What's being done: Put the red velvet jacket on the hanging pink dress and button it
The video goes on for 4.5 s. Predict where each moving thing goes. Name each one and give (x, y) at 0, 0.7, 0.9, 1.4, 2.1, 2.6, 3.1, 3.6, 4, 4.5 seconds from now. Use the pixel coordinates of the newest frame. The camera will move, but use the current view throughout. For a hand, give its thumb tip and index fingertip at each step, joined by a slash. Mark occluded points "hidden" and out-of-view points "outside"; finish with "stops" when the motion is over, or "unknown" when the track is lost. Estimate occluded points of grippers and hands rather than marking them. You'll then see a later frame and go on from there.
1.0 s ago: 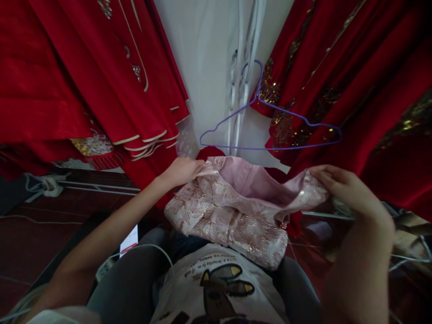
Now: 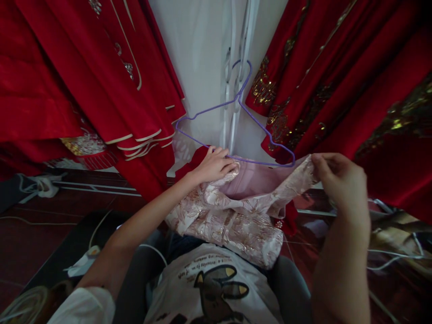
pink brocade dress: (233, 210) (227, 201) (226, 198) (226, 196) (224, 196) (224, 195) (227, 193) (225, 199) stops
red velvet jacket: (196, 160) (196, 160) (196, 160) (196, 160) (196, 160) (178, 170) (186, 145) (213, 139) (217, 132) (221, 130)
purple wire hanger: (236, 123) (244, 119) (246, 119) (243, 119) (241, 120) (241, 119) (242, 118) (240, 119) (242, 100) (242, 100)
left hand: (237, 166)/(232, 168) (205, 138)/(206, 142) (179, 136)/(179, 137) (180, 138)/(180, 141) (180, 118)/(184, 122) (193, 152)/(192, 153) (202, 107)/(197, 114) (235, 114)/(226, 119) (216, 125)/(216, 131) (215, 124)/(213, 129)
right hand: (312, 157)/(311, 156) (289, 129)/(287, 130) (291, 126)/(289, 128) (290, 127)/(289, 128) (287, 129)/(286, 135) (287, 128)/(287, 133) (289, 124)/(290, 131) (278, 125)/(284, 141) (257, 109)/(252, 125) (255, 116)/(255, 129)

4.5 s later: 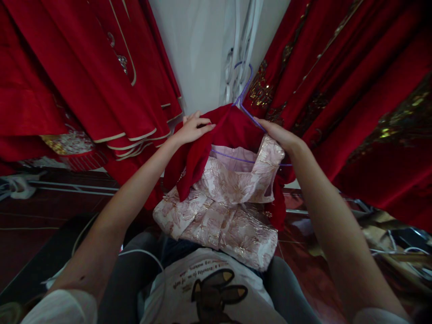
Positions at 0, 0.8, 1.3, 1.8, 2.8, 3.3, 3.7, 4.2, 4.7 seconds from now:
red velvet jacket: (223, 133) (244, 134) (240, 142) (234, 145) (234, 150) stops
left hand: (214, 125)/(211, 131) (220, 126)/(216, 130) (223, 132)/(217, 136) (220, 148)/(216, 148) (226, 163)/(225, 160) (230, 163)/(230, 160) (230, 162)/(233, 160) (234, 162)/(235, 162) (230, 165)/(233, 161)
right hand: (254, 119)/(254, 132) (309, 160)/(311, 146) (262, 146)/(263, 131) (239, 162)/(249, 146) (236, 163)/(232, 157) (238, 160)/(235, 152) (237, 160)/(237, 149) (237, 161)/(236, 149) (228, 186)/(230, 159)

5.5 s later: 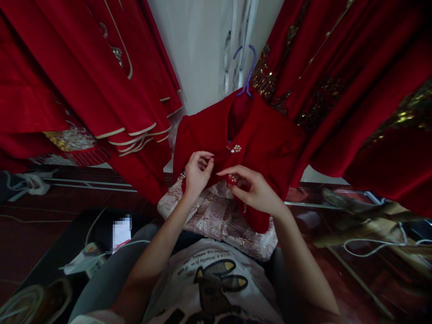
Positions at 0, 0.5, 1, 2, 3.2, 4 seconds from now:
left hand: (213, 160)/(213, 156) (205, 156)/(204, 156) (207, 159)/(205, 155) (191, 172)/(192, 165) (211, 188)/(208, 187) (213, 188)/(210, 188)
right hand: (232, 188)/(219, 176) (210, 164)/(214, 155) (210, 155)/(207, 152) (225, 179)/(224, 177) (216, 186)/(215, 183) (216, 185)/(214, 183)

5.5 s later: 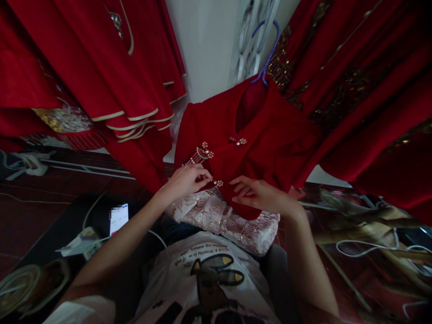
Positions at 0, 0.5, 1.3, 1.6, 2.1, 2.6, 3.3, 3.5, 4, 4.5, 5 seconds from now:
pink brocade dress: (219, 216) (219, 216) (219, 216) (219, 216) (219, 216) (219, 216) (219, 216) (219, 216) (219, 216) (229, 194) (233, 192)
red velvet jacket: (241, 150) (241, 149) (241, 148) (241, 149) (243, 150) (244, 150) (247, 150) (246, 149) (243, 149) (258, 112) (194, 150)
left hand: (210, 180)/(211, 180) (214, 185)/(215, 182) (214, 183)/(213, 182) (206, 156)/(212, 150) (213, 153)/(213, 155) (241, 142)/(242, 136) (241, 144)/(242, 143) (238, 144)/(241, 145) (231, 137)/(228, 135) (219, 112)/(212, 115) (198, 117)/(199, 116)
right hand: (234, 199)/(230, 187) (227, 193)/(224, 179) (219, 186)/(220, 183) (227, 191)/(227, 185) (227, 192)/(227, 185) (238, 202)/(237, 195) (254, 193)/(248, 186) (254, 189)/(248, 183) (237, 115)/(241, 110) (294, 121)/(303, 126) (325, 123)/(315, 123)

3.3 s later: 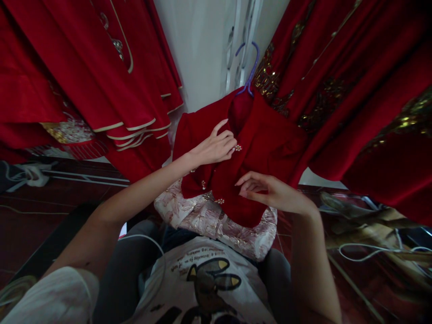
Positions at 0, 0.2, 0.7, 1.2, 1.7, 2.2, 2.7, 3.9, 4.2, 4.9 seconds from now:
pink brocade dress: (215, 221) (215, 221) (215, 221) (223, 197) (226, 195) (225, 193) (223, 209) (226, 203) (227, 201) (223, 194)
red velvet jacket: (238, 155) (237, 154) (234, 154) (245, 120) (188, 156) (188, 156) (188, 156) (188, 156) (188, 156) hidden
purple wire hanger: (247, 87) (247, 87) (247, 87) (247, 87) (247, 87) (247, 87) (247, 87) (247, 87) (244, 113) (246, 109)
left hand: (231, 149)/(233, 148) (229, 149)/(232, 150) (223, 143)/(221, 141) (211, 120)/(205, 123) (191, 125)/(193, 124) (181, 114)/(181, 120) (213, 158)/(210, 157) (229, 155)/(226, 160) (241, 152)/(238, 157) (166, 128)/(172, 137)
right hand: (242, 195)/(238, 188) (243, 191)/(239, 185) (224, 123)/(231, 119) (278, 126)/(288, 131) (305, 128)/(297, 128) (308, 131)/(309, 133) (275, 169)/(274, 172) (308, 133)/(307, 131) (294, 115)/(293, 114) (295, 114)/(295, 116)

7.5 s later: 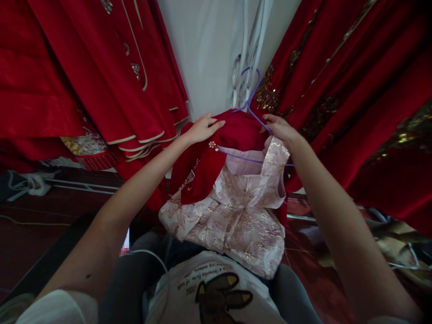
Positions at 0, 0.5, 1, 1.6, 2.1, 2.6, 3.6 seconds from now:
red velvet jacket: (226, 140) (241, 137) (246, 137) (237, 154) stops
left hand: (224, 123)/(214, 134) (226, 126)/(220, 136) (228, 127)/(222, 136) (227, 146)/(223, 141) (224, 166)/(227, 157) (233, 168)/(229, 157) (230, 165)/(236, 161)
right hand: (258, 128)/(262, 122) (327, 135)/(316, 126) (329, 164)/(327, 152) (245, 166)/(245, 145) (243, 173)/(239, 156) (243, 171)/(242, 158) (245, 156)/(241, 150)

